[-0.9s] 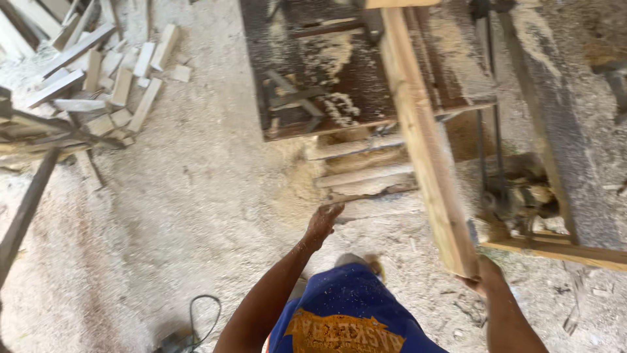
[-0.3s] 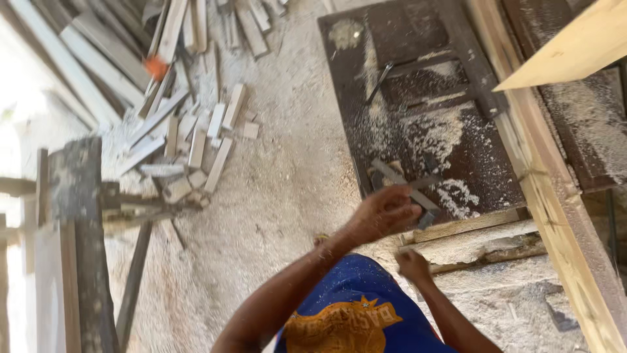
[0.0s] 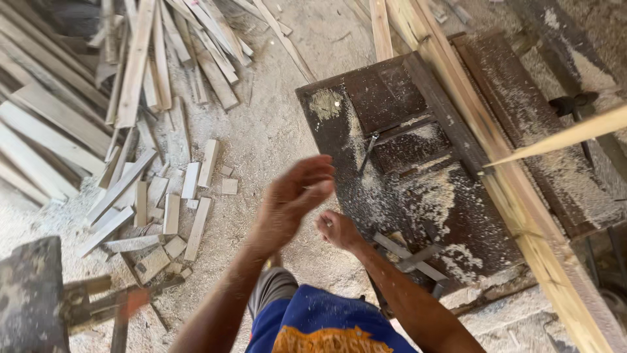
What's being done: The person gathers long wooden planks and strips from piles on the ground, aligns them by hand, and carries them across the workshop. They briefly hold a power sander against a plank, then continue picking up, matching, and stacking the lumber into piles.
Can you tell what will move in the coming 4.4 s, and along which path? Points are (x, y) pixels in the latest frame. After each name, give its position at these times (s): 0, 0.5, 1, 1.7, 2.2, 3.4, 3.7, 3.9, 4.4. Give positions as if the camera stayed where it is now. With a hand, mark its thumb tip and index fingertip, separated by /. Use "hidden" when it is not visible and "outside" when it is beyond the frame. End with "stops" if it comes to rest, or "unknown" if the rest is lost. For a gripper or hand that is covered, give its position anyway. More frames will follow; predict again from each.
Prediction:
long wooden plank split lengthwise into two strips: (495, 162) (495, 162) (495, 162) outside (420, 7) outside outside outside outside
left hand: (328, 186)/(327, 161) (302, 59)/(309, 70) outside outside outside outside outside outside outside
right hand: (316, 221)/(319, 221) (315, 63)/(308, 71) outside/(352, 0) outside outside outside outside outside outside

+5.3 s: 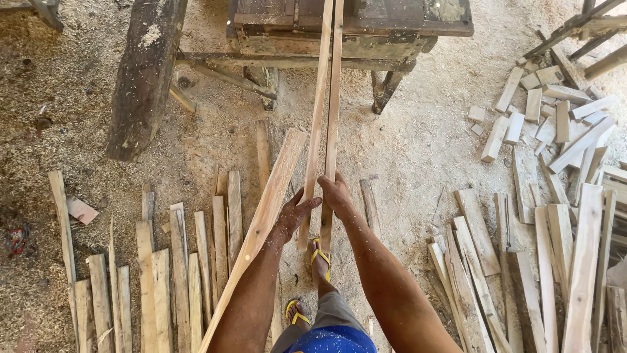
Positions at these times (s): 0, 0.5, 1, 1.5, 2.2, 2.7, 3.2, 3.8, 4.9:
long wooden plank split lengthwise into two strips: (326, 116) (325, 121) (325, 129) (325, 139) (324, 158) (323, 170) (323, 180) (317, 203) (313, 245)
left hand: (323, 199)/(310, 184) (321, 211)/(308, 194) (320, 223)/(307, 204) (319, 237)/(305, 218) (317, 260)/(307, 237) (314, 275)/(304, 251) (312, 291)/(297, 264) (309, 312)/(295, 279) outside/(291, 318)
right hand: (318, 176)/(325, 173) (316, 186)/(325, 180) (315, 198)/(324, 191) (315, 213)/(322, 204) (314, 234)/(323, 222) (311, 248)/(322, 235) (309, 263)/(323, 247) (307, 281)/(321, 264) (300, 323)/(313, 301)

